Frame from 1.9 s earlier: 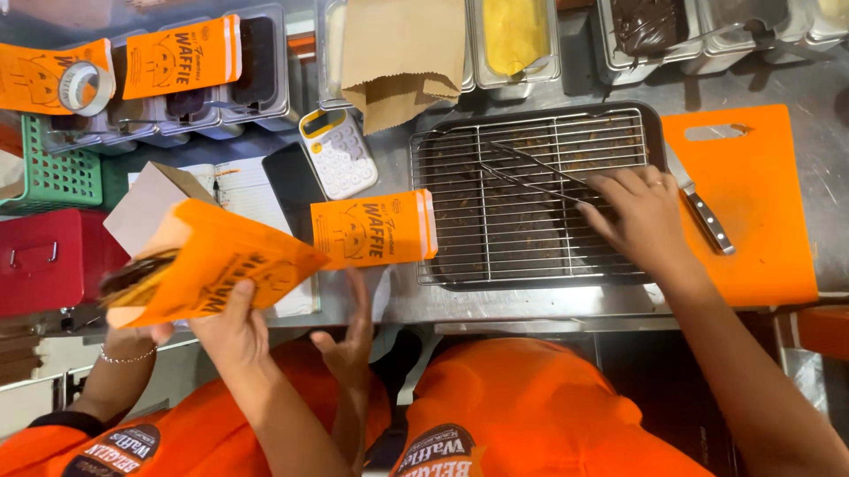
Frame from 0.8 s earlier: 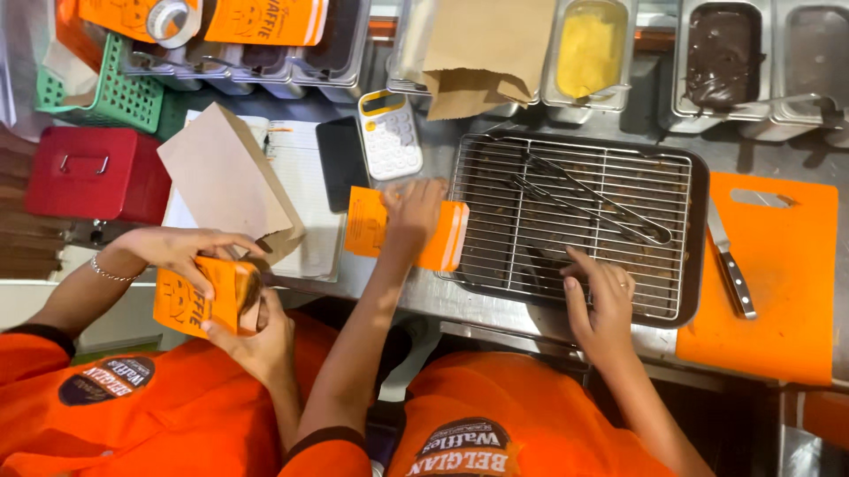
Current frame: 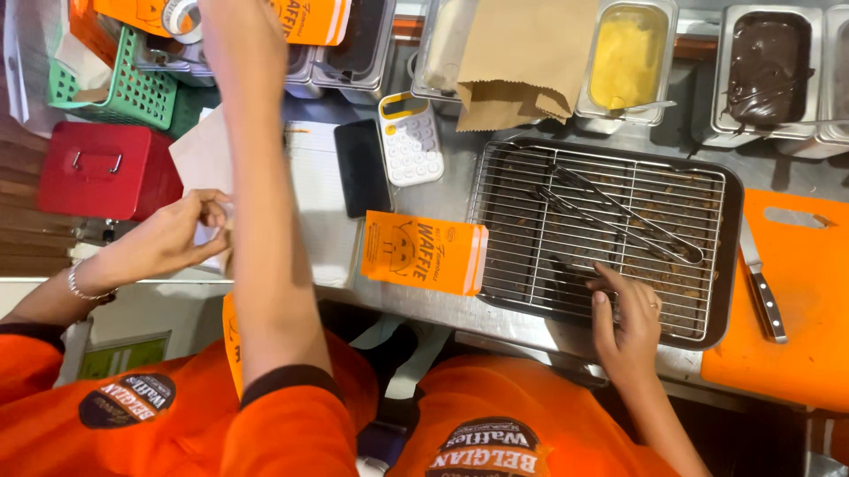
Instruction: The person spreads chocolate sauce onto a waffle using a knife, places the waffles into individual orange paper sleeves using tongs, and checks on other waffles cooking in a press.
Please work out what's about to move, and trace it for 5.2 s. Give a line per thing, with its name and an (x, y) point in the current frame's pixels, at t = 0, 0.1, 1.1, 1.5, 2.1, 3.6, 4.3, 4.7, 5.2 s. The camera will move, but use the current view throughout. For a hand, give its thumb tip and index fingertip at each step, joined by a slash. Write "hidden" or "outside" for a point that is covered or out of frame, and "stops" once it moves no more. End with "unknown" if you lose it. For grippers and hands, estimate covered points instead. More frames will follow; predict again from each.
empty orange paper sleeve: (305, 19) (289, 13) (327, 84) (450, 173) (437, 186) (437, 168) stops
left hand: (262, 9)/outside (264, 50)/(262, 38) (326, 128)/(321, 105) (442, 215)/(443, 206) (425, 228)/(429, 217) (445, 206)/(443, 189) (597, 297)/(606, 292) (601, 344)/(612, 343) (497, 424)/(504, 424)
right hand: (598, 294)/(598, 266) (598, 293)/(598, 266) (576, 281)/(580, 251) (581, 288)/(584, 257) (578, 282)/(577, 253) (557, 269)/(552, 238) (648, 310)/(650, 319) (724, 342)/(719, 331) (605, 428)/(610, 409)

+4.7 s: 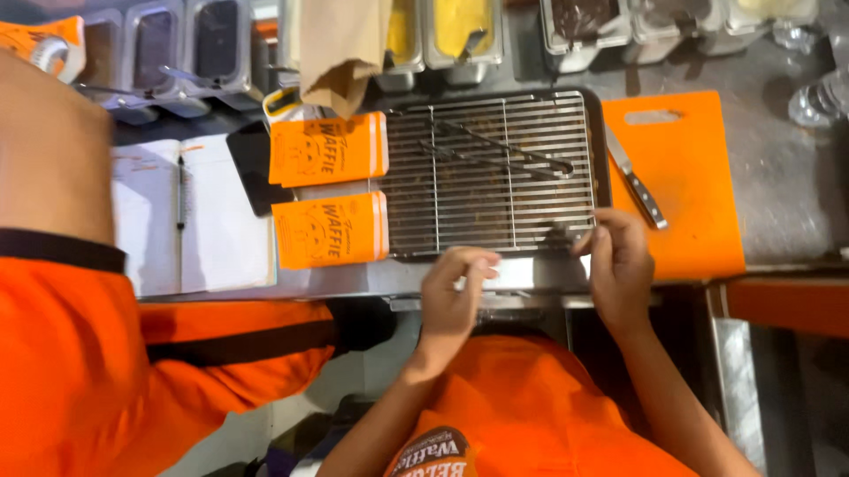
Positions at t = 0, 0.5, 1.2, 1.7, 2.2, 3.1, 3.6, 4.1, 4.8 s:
left hand: (481, 263)/(492, 259) (420, 368)/(429, 367) (435, 446)/(441, 441) (456, 425)/(457, 416) (369, 430)/(368, 428) (480, 313)/(473, 285) (472, 308)/(462, 285) (350, 259)/(341, 266) (338, 139)/(343, 116)
right hand: (597, 236)/(590, 227) (546, 356)/(547, 337) (498, 348)/(486, 317) (497, 391)/(487, 361) outside/(608, 463) (510, 312)/(529, 272) (541, 320)/(561, 306) (534, 309)/(542, 306) (533, 301)/(542, 294)

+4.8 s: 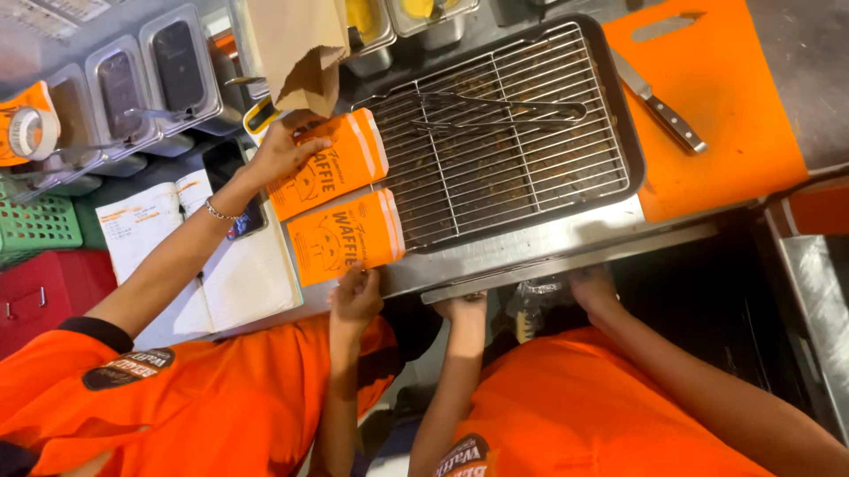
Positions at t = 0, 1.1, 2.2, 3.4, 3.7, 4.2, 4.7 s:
steel cabinet door: (570, 262) (535, 268) outside outside outside outside hidden
left hand: (328, 147)/(328, 121) (282, 125)/(279, 112) (446, 410)/(449, 412) (442, 374)/(444, 371) (460, 384)/(462, 383) (425, 379)/(427, 365) outside
right hand: (569, 265)/(577, 255) (554, 247)/(552, 244) (164, 310)/(78, 270) (499, 341)/(511, 345) (530, 345)/(515, 325) (398, 337)/(374, 315) outside

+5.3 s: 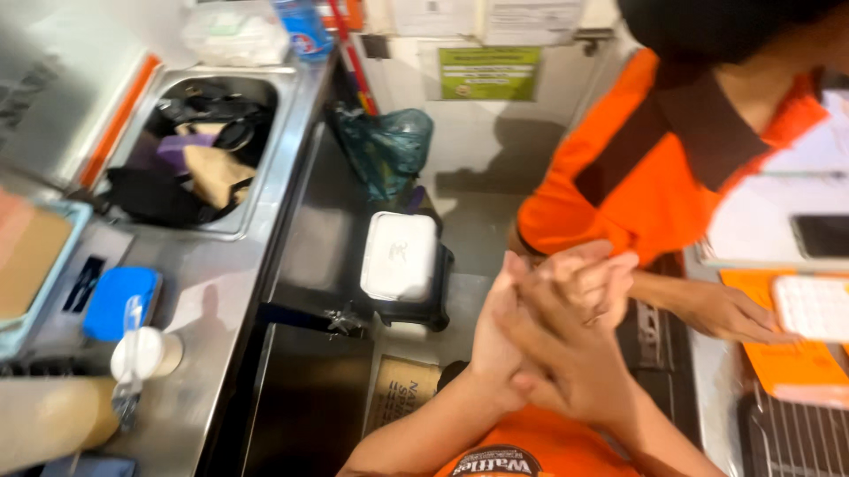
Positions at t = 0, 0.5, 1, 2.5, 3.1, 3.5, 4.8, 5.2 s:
left hand: (510, 251)/(600, 248) (772, 313)/(796, 331) outside outside outside (823, 319)/(832, 319) outside outside
right hand: (515, 365)/(504, 304) outside outside outside outside outside outside outside

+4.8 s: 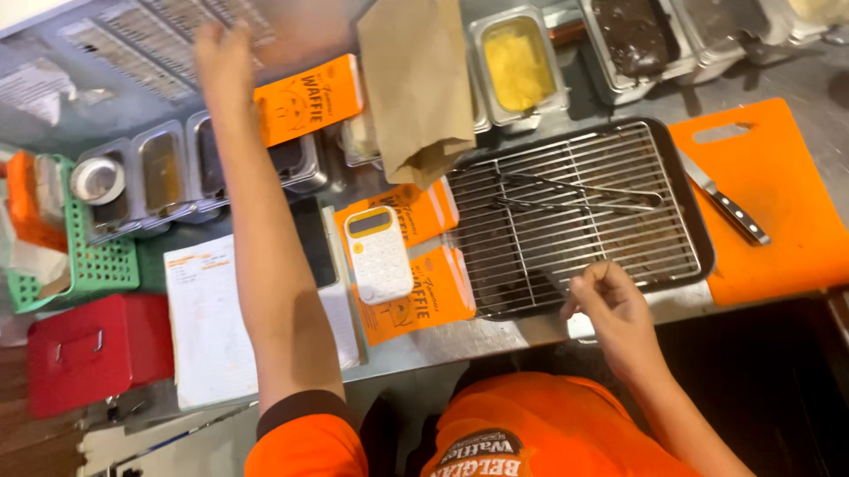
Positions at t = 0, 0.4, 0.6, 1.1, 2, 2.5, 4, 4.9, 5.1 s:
left hand: (241, 22)/(222, 12) (527, 244)/(540, 232) (738, 385)/(754, 392) outside outside outside outside outside outside
right hand: (589, 279)/(581, 302) (685, 338)/(675, 342) (781, 416)/(748, 435) outside outside outside outside outside outside

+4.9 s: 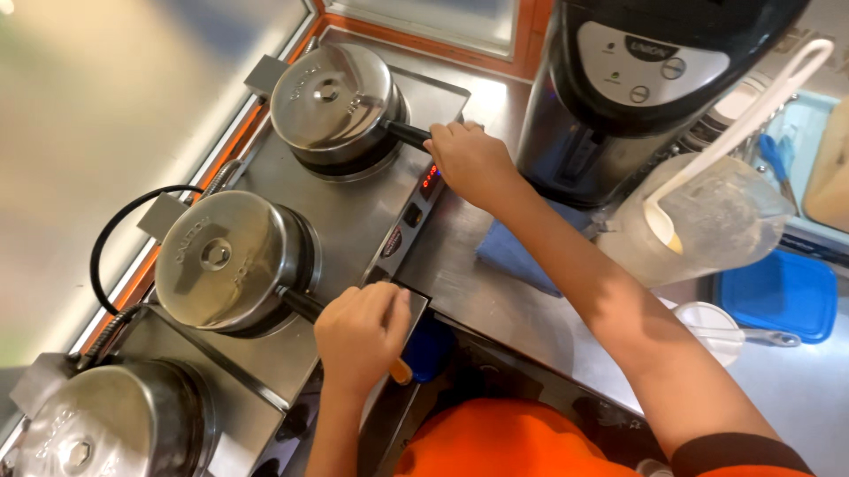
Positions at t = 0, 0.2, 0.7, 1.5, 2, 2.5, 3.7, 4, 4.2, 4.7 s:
round steel waffle press lid with black handle: (332, 95) (331, 92) (329, 95) (301, 78) (333, 96) (334, 113) (334, 113) (334, 113) (334, 113) hidden
left hand: (407, 292)/(396, 303) (411, 303)/(395, 325) (395, 304)/(384, 335) (394, 301)/(381, 337) (395, 301)/(383, 335) (395, 299)/(384, 332) (396, 298)/(390, 324) (399, 322)/(398, 314) (430, 387)/(430, 372) (331, 373)/(352, 356)
right hand: (425, 146)/(441, 144) (415, 155)/(438, 143) (436, 135)/(432, 131) (390, 72)/(391, 60) (431, 135)/(434, 127) (464, 145)/(474, 143) (458, 143)/(465, 151) (463, 197)/(461, 215) (396, 291)/(381, 282) (356, 334)/(354, 342)

